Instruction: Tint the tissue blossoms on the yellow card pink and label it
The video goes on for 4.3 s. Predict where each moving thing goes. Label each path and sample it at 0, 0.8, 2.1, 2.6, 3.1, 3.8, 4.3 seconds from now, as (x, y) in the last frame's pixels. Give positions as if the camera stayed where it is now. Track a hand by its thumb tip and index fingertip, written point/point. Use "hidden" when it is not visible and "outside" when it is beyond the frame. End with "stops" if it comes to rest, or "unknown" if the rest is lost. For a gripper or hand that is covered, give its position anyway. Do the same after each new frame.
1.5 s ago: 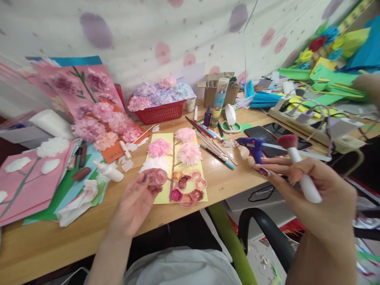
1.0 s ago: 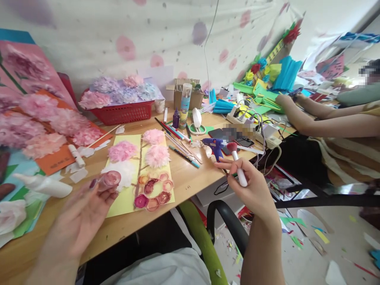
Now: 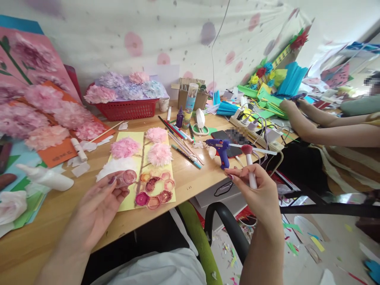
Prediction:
white-handled makeup brush: (250, 166) (240, 168) (236, 173) (216, 173) (188, 168) (182, 172) (182, 173)
small clear pot of pink blush: (126, 178) (129, 179) (140, 179) (138, 179) (140, 166) (153, 166) (153, 167)
left hand: (119, 179)/(120, 176) (122, 180)/(123, 174) (134, 180)/(134, 174) (133, 179)/(134, 173) (144, 167)/(143, 157) (157, 171)/(158, 166) (154, 170)/(157, 164)
right hand: (232, 175)/(242, 179) (220, 180)/(231, 178) (219, 184)/(228, 180) (206, 180)/(206, 177) (181, 175)/(177, 173) (176, 181)/(170, 177) (176, 180)/(171, 179)

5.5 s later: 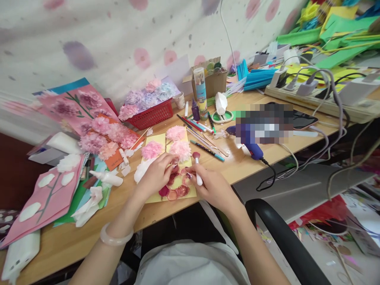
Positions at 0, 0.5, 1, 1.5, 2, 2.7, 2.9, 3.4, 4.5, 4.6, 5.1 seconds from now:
white-handled makeup brush: (198, 169) (198, 169) (197, 170) (197, 171) (197, 170) (198, 169) (212, 170) (174, 157) (191, 147) (186, 155) (181, 140)
small clear pot of pink blush: (174, 162) (173, 165) (173, 167) (170, 169) (169, 166) (156, 158) (154, 162) (145, 168) (143, 182) stops
left hand: (173, 165)/(180, 159) (172, 168)/(177, 164) (170, 170)/(174, 166) (170, 171)/(175, 167) (171, 171)/(174, 165) (153, 159)/(151, 154) (147, 163)/(148, 158) (138, 171)/(143, 165) (141, 187)/(135, 184) (141, 186)/(135, 182) (143, 187)/(139, 180)
right hand: (191, 177)/(188, 176) (191, 177)/(187, 176) (188, 181)/(186, 177) (188, 183)/(187, 179) (189, 183)/(186, 177) (191, 178)/(186, 175) (228, 157)/(198, 166) (177, 138)/(167, 162) (186, 137)/(192, 151) (184, 140)/(190, 153) (173, 134)/(182, 147)

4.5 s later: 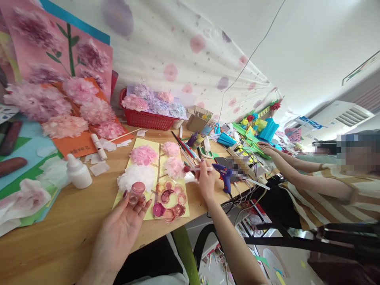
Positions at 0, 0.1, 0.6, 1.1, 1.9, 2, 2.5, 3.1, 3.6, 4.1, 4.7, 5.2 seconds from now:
white-handled makeup brush: (198, 169) (191, 173) (194, 159) (178, 146) (161, 169) (163, 168) (169, 149) (169, 158) (172, 150) (170, 148) (174, 173) (180, 174)
small clear pot of pink blush: (138, 190) (138, 187) (139, 189) (142, 188) (140, 190) (145, 190) (142, 187) (144, 188) (145, 189) (145, 188) (147, 188) (153, 188)
left hand: (129, 195)/(130, 191) (130, 195)/(132, 188) (132, 196)/(135, 187) (135, 191)/(134, 186) (137, 188)/(137, 187) (136, 188)/(137, 183) (137, 188)/(138, 182) (137, 189)/(138, 182) (137, 190)/(138, 184) (139, 191)/(139, 184) (143, 190)/(139, 182) (153, 190)/(146, 182)
right hand: (198, 159)/(196, 171) (195, 161)/(193, 173) (190, 152)/(190, 166) (174, 135)/(175, 149) (160, 151)/(161, 169) (161, 149)/(164, 166) (164, 147)/(169, 155) (160, 148)/(168, 156) (164, 146)/(171, 154) (163, 146)/(169, 154) (173, 158)/(175, 173) (181, 155)/(181, 172)

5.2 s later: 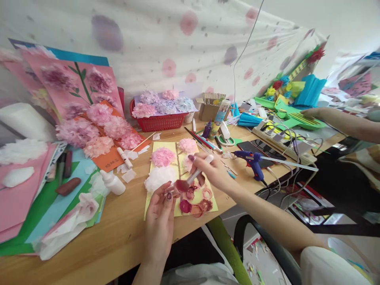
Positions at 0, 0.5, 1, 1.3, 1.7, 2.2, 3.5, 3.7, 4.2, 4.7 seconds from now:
white-handled makeup brush: (195, 173) (199, 138) (187, 144) (186, 146) (187, 146) (184, 150) (228, 154) (238, 156) (239, 164) (241, 172)
small clear pot of pink blush: (174, 191) (171, 194) (170, 193) (170, 194) (170, 192) (170, 192) (165, 199) (164, 197) (158, 200) (190, 188)
left hand: (172, 193)/(167, 185) (164, 194)/(163, 188) (163, 195)/(163, 189) (163, 195)/(162, 189) (163, 196)/(162, 189) (163, 197)/(162, 189) (157, 201)/(159, 189) (158, 202)/(163, 193) (179, 207)/(165, 184) (222, 186)/(204, 165)
right hand: (192, 154)/(197, 171) (194, 127)/(196, 139) (178, 145)/(185, 152) (177, 147)/(184, 153) (176, 147)/(187, 153) (174, 152)/(186, 155) (225, 143)/(227, 157) (236, 141)/(233, 156) (246, 149)/(235, 162) (248, 155)/(239, 171)

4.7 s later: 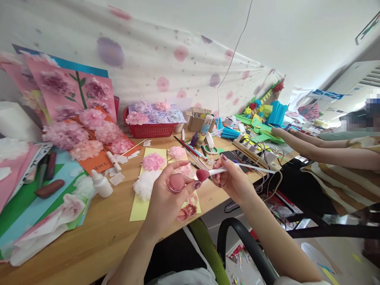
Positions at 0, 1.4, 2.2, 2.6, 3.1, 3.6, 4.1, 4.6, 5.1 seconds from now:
white-handled makeup brush: (217, 170) (208, 174) (266, 161) (280, 170) (220, 183) (206, 181) (205, 192) (203, 194) (193, 184)
small clear pot of pink blush: (176, 183) (172, 191) (139, 191) (146, 190) (166, 189) (174, 191) (179, 190) (168, 190) (156, 206)
left hand: (201, 180)/(188, 164) (199, 188)/(185, 168) (162, 182)/(152, 168) (169, 183)/(158, 171) (167, 194)/(161, 187) (173, 192)/(169, 187) (176, 190)/(172, 187) (169, 192)/(161, 186) (158, 212)/(155, 204)
right hand: (221, 156)/(216, 170) (194, 205)/(202, 190) (245, 172)/(265, 176) (258, 181)/(272, 183) (239, 175)/(210, 175) (209, 165)/(199, 183) (201, 170)/(196, 191) (197, 181)/(197, 199) (191, 177)/(190, 185)

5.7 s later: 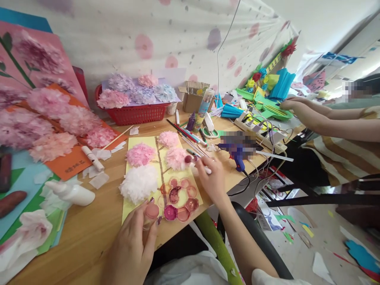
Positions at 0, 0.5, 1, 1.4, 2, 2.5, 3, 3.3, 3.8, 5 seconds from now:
white-handled makeup brush: (198, 165) (195, 167) (184, 174) (189, 195) (200, 204) (193, 199) (189, 163) (164, 160) (160, 154) (184, 179)
small clear pot of pink blush: (151, 211) (153, 215) (151, 216) (148, 216) (157, 214) (155, 205) (148, 208) (145, 207) (136, 203) (104, 209)
left hand: (153, 221)/(151, 206) (153, 221)/(153, 206) (152, 221)/(152, 205) (146, 217)/(147, 206) (158, 214)/(155, 205) (157, 209)/(152, 200) (150, 213)/(148, 203) (147, 210)/(149, 204) (141, 211)/(147, 205) (175, 220)/(141, 208)
right hand: (193, 163)/(193, 174) (191, 163)/(190, 171) (186, 160)/(187, 170) (190, 177)/(176, 203) (194, 179)/(186, 208) (193, 178)/(184, 204) (179, 146)/(184, 168) (152, 155)/(162, 160) (151, 155)/(163, 160) (176, 176)/(195, 183)

